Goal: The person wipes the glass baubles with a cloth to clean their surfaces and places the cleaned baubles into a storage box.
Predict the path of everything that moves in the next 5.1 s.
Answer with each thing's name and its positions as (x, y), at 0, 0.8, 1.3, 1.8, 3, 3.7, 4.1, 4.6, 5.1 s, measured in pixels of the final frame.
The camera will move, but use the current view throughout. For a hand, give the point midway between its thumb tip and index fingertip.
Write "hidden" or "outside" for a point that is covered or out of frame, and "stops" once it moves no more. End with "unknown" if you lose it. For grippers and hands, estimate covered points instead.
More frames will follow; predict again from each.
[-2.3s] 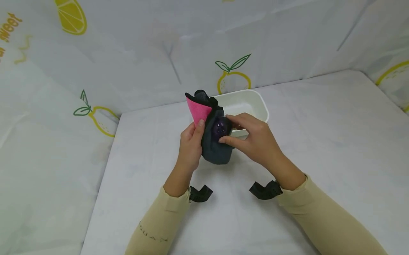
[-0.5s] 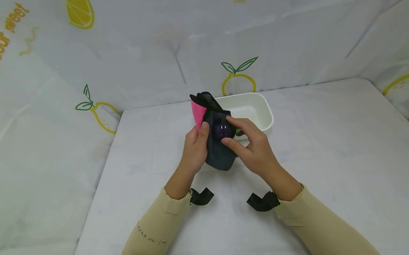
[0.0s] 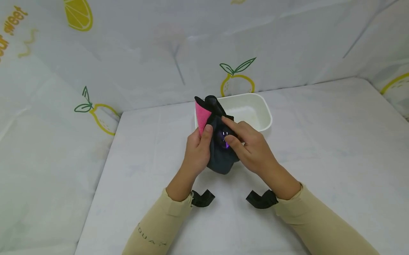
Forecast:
purple glass bauble: (226, 138) (225, 134) (221, 132) (225, 134) (227, 130) (228, 131) (224, 134) (228, 130) (226, 131)
left hand: (219, 128) (216, 126) (211, 122) (213, 125) (218, 125) stops
right hand: (229, 130) (224, 138) (227, 135) (226, 136) (230, 135) (232, 132) (229, 137) (236, 132) (231, 132)

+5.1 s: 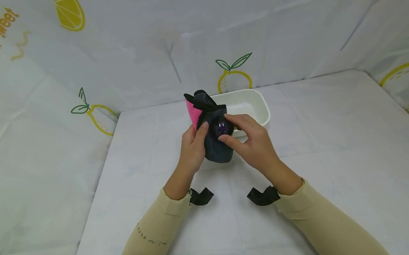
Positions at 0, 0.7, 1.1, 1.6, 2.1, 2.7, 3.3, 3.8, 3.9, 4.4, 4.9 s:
purple glass bauble: (222, 128) (226, 127) (230, 125) (228, 126) (225, 127) (222, 133) (224, 132) (230, 134) (228, 131) (228, 136) (223, 132)
right hand: (227, 129) (228, 127) (231, 126) (234, 128) (227, 129) (225, 133) (226, 133) (223, 130) (225, 129) (219, 132) (224, 131)

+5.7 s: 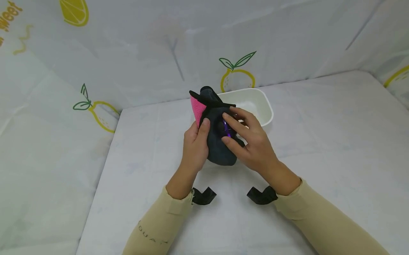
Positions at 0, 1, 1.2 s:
purple glass bauble: (228, 128) (234, 123) (235, 122)

